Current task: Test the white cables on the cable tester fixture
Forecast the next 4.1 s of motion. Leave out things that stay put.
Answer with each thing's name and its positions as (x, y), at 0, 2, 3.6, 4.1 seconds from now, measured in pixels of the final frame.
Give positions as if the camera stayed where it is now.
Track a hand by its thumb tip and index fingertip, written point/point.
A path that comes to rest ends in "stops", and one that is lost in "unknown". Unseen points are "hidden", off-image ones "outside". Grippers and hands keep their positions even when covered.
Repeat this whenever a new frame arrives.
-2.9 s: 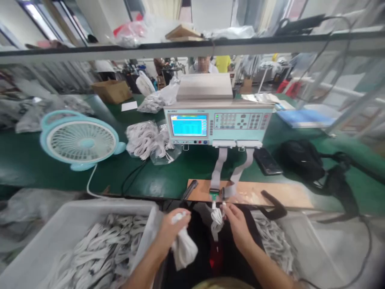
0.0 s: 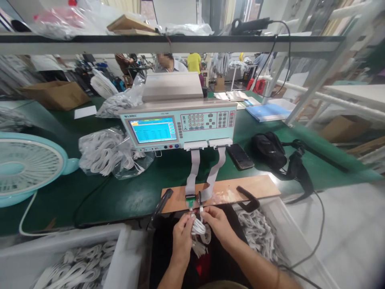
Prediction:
coiled white cable: (199, 229) (248, 223) hidden hidden
coiled white cable: hidden (204, 261) (201, 231) (204, 231)
left hand: (195, 217)/(196, 221) (194, 220)/(199, 230) (196, 228)/(197, 220) (192, 215)/(192, 226)
right hand: (201, 212)/(204, 219) (246, 227)/(247, 225) (202, 214)/(203, 219) (200, 211)/(202, 218)

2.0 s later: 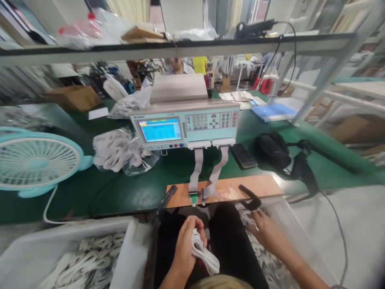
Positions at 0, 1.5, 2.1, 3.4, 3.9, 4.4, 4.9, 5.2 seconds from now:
coiled white cable: (205, 253) (202, 226) (205, 226) hidden (200, 225) (203, 226) stops
coiled white cable: hidden hidden hidden hidden outside (173, 241) (189, 226) (191, 232)
coiled white cable: hidden hidden hidden hidden hidden (144, 271) (172, 255) (176, 263)
left hand: (196, 215)/(200, 225) (197, 223)/(199, 216) (194, 211)/(194, 222) unknown
right hand: (246, 224)/(248, 223) (203, 210)/(204, 215) (201, 207)/(203, 214) unknown

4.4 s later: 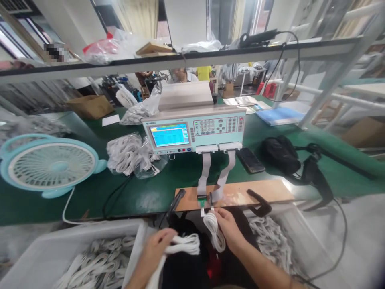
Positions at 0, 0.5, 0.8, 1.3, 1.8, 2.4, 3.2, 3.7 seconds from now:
coiled white cable: (214, 230) (215, 231) (214, 230) (261, 230) hidden hidden hidden hidden
coiled white cable: (183, 244) (199, 230) (202, 235) (214, 235) (227, 241) (224, 278) (215, 231) (214, 230)
coiled white cable: (156, 273) (184, 258) (187, 266) (194, 269) (196, 273) outside (202, 263) (190, 259)
left hand: (171, 232)/(172, 236) (206, 213)/(206, 222) (204, 220)/(202, 231) (205, 229)/(206, 228) (214, 241)/(216, 240) (221, 265)/(216, 270) (209, 217)/(209, 223) (207, 216)/(208, 224)
right hand: (211, 210)/(211, 217) (212, 211)/(215, 219) (212, 213)/(216, 222) (257, 233)/(258, 231) (233, 251)/(224, 225) (228, 265)/(223, 272) (212, 212)/(214, 219) (212, 210)/(214, 218)

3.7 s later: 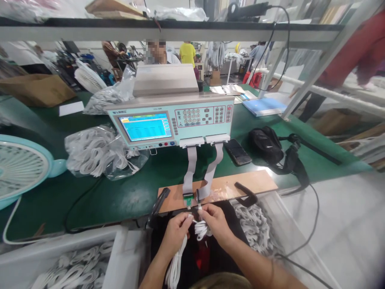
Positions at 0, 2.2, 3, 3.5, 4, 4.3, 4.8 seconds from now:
coiled white cable: (202, 230) (248, 222) hidden hidden hidden hidden hidden
coiled white cable: (175, 265) (195, 272) (203, 265) (199, 240) (202, 230) (203, 228) (198, 226)
left hand: (193, 216)/(195, 223) (190, 226)/(197, 236) (206, 245)/(203, 249) (198, 226)/(197, 229) (197, 228)/(198, 221) (197, 219)/(198, 224) (190, 213)/(192, 222)
right hand: (199, 210)/(201, 217) (243, 225)/(242, 223) (211, 259)/(209, 254) (204, 228)/(204, 231) (200, 213)/(203, 221) (199, 212)/(202, 220) (198, 211)/(198, 216)

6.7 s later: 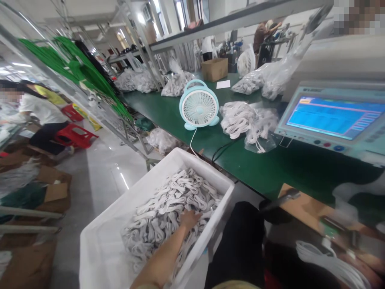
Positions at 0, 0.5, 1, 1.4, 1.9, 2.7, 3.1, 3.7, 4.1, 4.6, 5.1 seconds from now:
coiled white cable: (322, 261) (322, 261) (306, 253) (303, 254) outside hidden hidden hidden hidden hidden hidden
coiled white cable: hidden hidden hidden outside outside outside outside outside outside outside (348, 282)

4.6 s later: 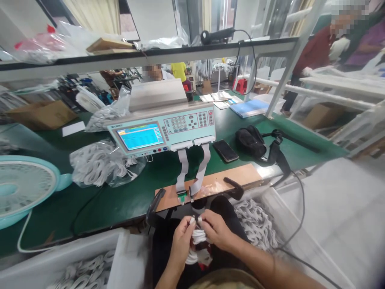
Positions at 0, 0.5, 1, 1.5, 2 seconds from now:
coiled white cable: (199, 236) (192, 219) (194, 218) (191, 219) (190, 217)
left hand: (196, 220)/(197, 226) (187, 210)/(189, 215) (184, 208)/(184, 219) (184, 206)/(186, 217) (184, 202)/(187, 211)
right hand: (201, 223)/(200, 229) (193, 204)/(194, 211) (190, 201)/(191, 207) (189, 201)/(190, 208) (189, 203)/(188, 208)

